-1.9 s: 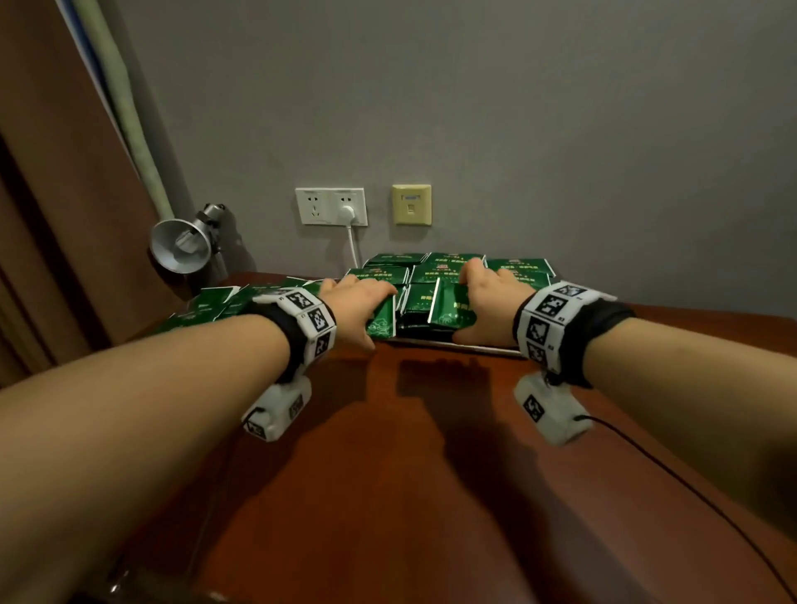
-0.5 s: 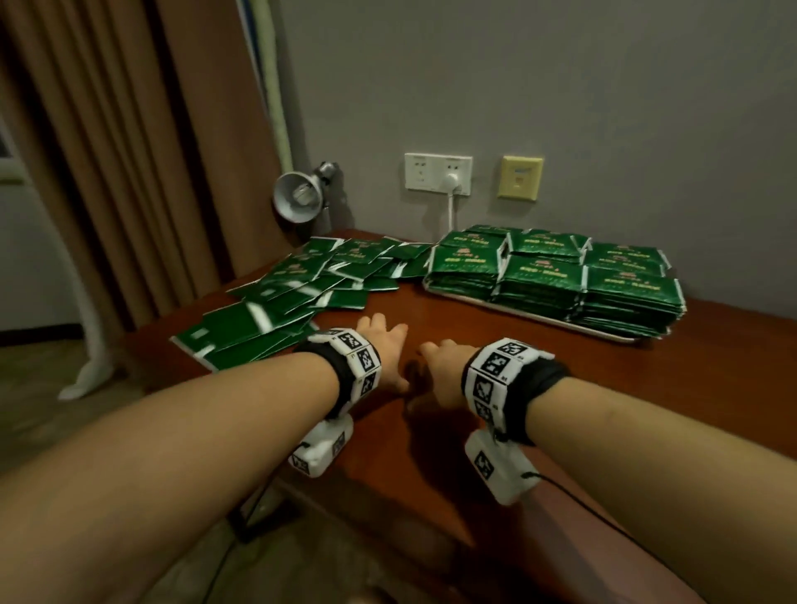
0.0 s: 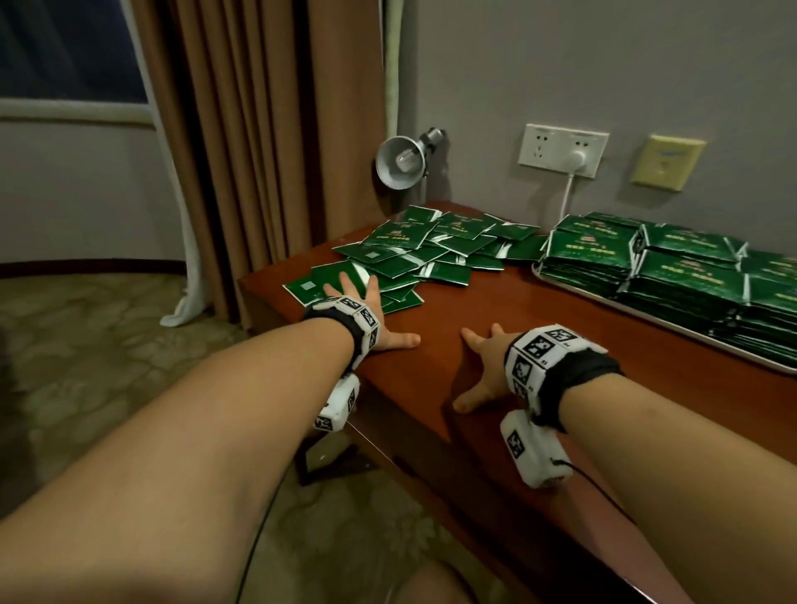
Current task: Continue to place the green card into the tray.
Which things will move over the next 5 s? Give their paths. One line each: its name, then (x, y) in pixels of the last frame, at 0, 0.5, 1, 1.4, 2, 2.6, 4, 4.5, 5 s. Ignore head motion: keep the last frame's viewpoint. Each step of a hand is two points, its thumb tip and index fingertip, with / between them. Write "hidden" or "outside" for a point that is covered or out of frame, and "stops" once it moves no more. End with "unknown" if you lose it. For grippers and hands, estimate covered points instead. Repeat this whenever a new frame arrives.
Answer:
green packet: hidden hidden hidden hidden hidden (520, 340) (547, 387) (558, 360) (579, 318)
green packet: hidden hidden hidden (579, 370) (580, 365) (579, 379) (626, 422) (628, 434) (644, 402)
left hand: (419, 342)/(370, 276) (423, 350)/(400, 298) (478, 385)/(491, 354) (548, 411)/(550, 362) (572, 362)/(545, 364) (491, 327)/(512, 323) (578, 362)/(521, 325) (558, 418)/(541, 355) (575, 367)/(576, 288)
right hand: (454, 409)/(465, 327) (451, 409)/(464, 325) (525, 398)/(543, 382) (614, 410)/(625, 410) (608, 393)/(636, 354) (616, 382)/(632, 402) (637, 424)/(635, 410) (607, 429)/(617, 396) (625, 454)/(654, 370)

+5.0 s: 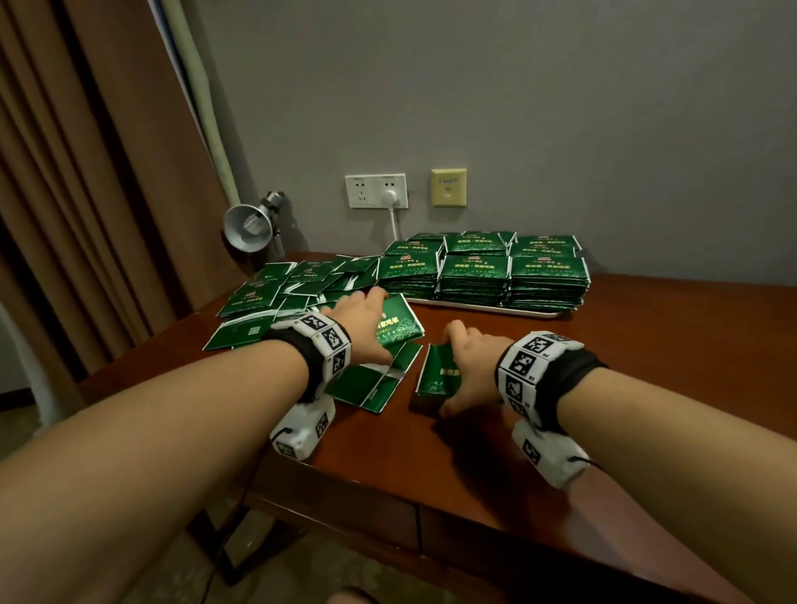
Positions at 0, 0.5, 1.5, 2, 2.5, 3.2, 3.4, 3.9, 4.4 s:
green packet: (386, 323) (403, 267) (412, 260) stops
green packet: (446, 371) (467, 277) (408, 236) hidden hidden hidden hidden hidden hidden
green packet: (370, 374) (370, 374) (370, 374) (347, 338) (350, 375) (350, 367) (345, 365) (344, 372) (359, 363)
left hand: (395, 362)/(384, 300) (397, 300)/(400, 255) (402, 284)/(396, 247) (372, 380)/(371, 343) (397, 409)/(387, 365) (386, 382)/(353, 353) (383, 386)/(357, 364) (379, 372)/(359, 355) (368, 372)/(346, 344)
right hand: (440, 415)/(450, 344) (464, 307)/(473, 269) (401, 239)/(411, 228) (385, 375)/(388, 346) (392, 422)/(413, 386) (390, 415)/(392, 368) (388, 413)/(391, 368) (402, 393)/(410, 376) (425, 356)/(421, 330)

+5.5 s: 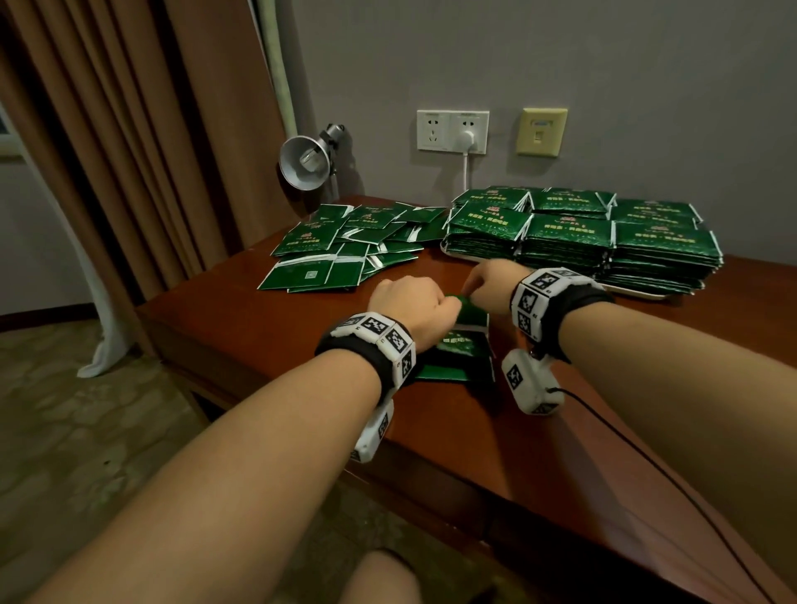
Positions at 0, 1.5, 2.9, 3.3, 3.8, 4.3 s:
green packet: (458, 330) (511, 326) (730, 163) (677, 160) (650, 197) hidden
green packet: (442, 369) (453, 346) (638, 190) (670, 207) (653, 211) (653, 211)
left hand: (445, 301)/(424, 322) (473, 382)/(448, 323) (637, 226)/(640, 169) (667, 231)/(667, 204) (600, 192)/(596, 198) (579, 218)/(586, 215)
right hand: (471, 296)/(464, 296) (501, 351)/(542, 327) (718, 197)/(757, 165) (672, 186)/(693, 167) (655, 196)/(666, 159) (626, 211)/(619, 180)

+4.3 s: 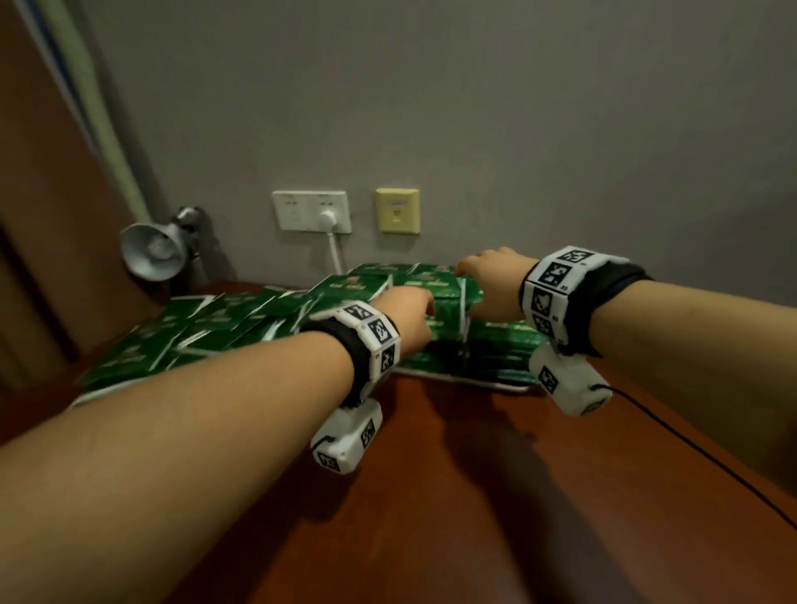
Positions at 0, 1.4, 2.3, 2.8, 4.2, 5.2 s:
green packet: hidden hidden (271, 529) (323, 522) (355, 575) (373, 520)
green packet: hidden (71, 424) (310, 494) (424, 535) (472, 555) (466, 579)
left hand: (420, 319)/(431, 311) (164, 461)/(149, 461) (313, 582)/(353, 557) (344, 584)/(321, 525) (353, 524)/(369, 495) (364, 562)/(349, 489)
right hand: (466, 307)/(459, 271) (228, 540)/(253, 427) (406, 516)/(397, 502) (479, 600)/(453, 492) (482, 532)/(510, 540) outside/(460, 504)

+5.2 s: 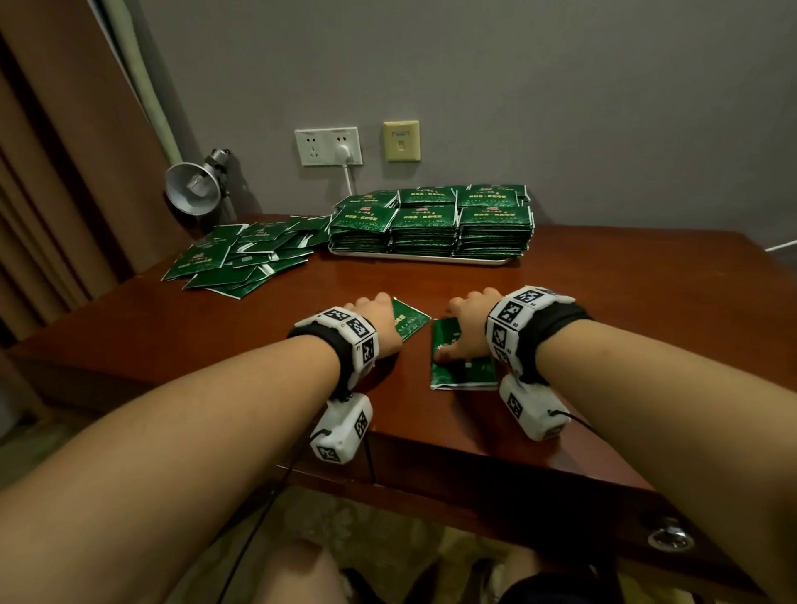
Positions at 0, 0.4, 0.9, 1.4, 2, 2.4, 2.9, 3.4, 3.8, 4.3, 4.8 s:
green packet: (401, 323) (405, 323) (401, 326) (381, 303) (418, 227) (434, 209) (431, 212) stops
green packet: (462, 355) (445, 343) (436, 343) (435, 326) (486, 238) (497, 216) (489, 223) (506, 214) stops
left hand: (397, 343)/(383, 310) (414, 357)/(393, 318) (409, 360)/(391, 323) (393, 337)/(367, 296) (417, 251)/(416, 205) (427, 230)/(434, 193) (422, 234)/(423, 192) (299, 310)/(297, 275) (271, 312)/(250, 290) stops
right hand: (431, 359)/(457, 316) (471, 336)/(473, 315) (427, 344)/(456, 314) (431, 365)/(449, 305) (478, 254)/(492, 212) (483, 217)/(486, 181) (470, 224)/(478, 184) (340, 313)/(326, 270) (279, 320)/(285, 289) (273, 294)/(282, 267) (273, 301)/(288, 270)

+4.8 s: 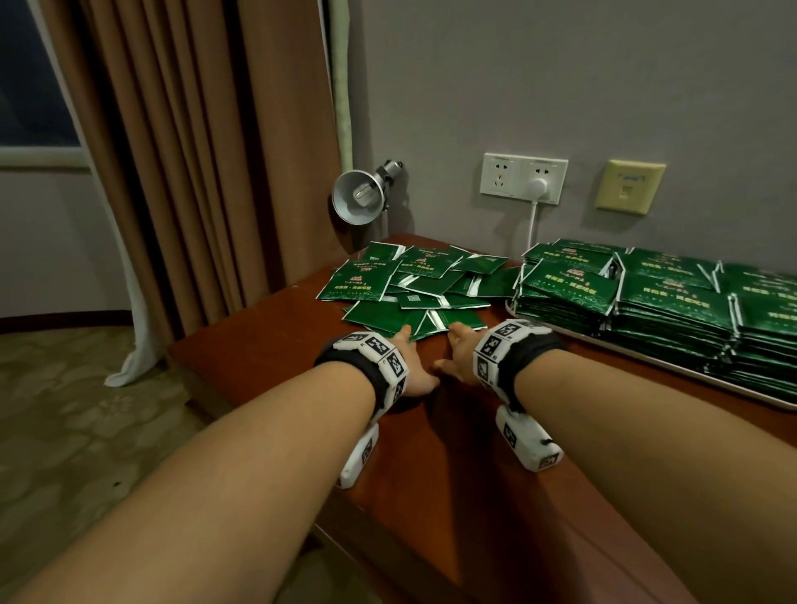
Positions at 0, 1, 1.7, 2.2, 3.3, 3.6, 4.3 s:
green packet: (456, 321) (514, 379) (555, 378) (553, 402) (587, 406) (619, 372) (736, 234)
green packet: (384, 319) (446, 348) (468, 372) (467, 390) (494, 390) (522, 376) (603, 226)
left hand: (437, 378)/(415, 339) (445, 394)/(450, 359) (463, 353)/(486, 339) (469, 386)/(451, 352) (521, 450)/(480, 373) (533, 443)/(511, 351) (593, 259)/(599, 218)
right hand: (435, 362)/(455, 324) (537, 398)/(570, 384) (592, 377)/(595, 353) (560, 423)/(593, 378) (592, 447)/(613, 387) (622, 417)/(648, 356) (725, 271)/(769, 223)

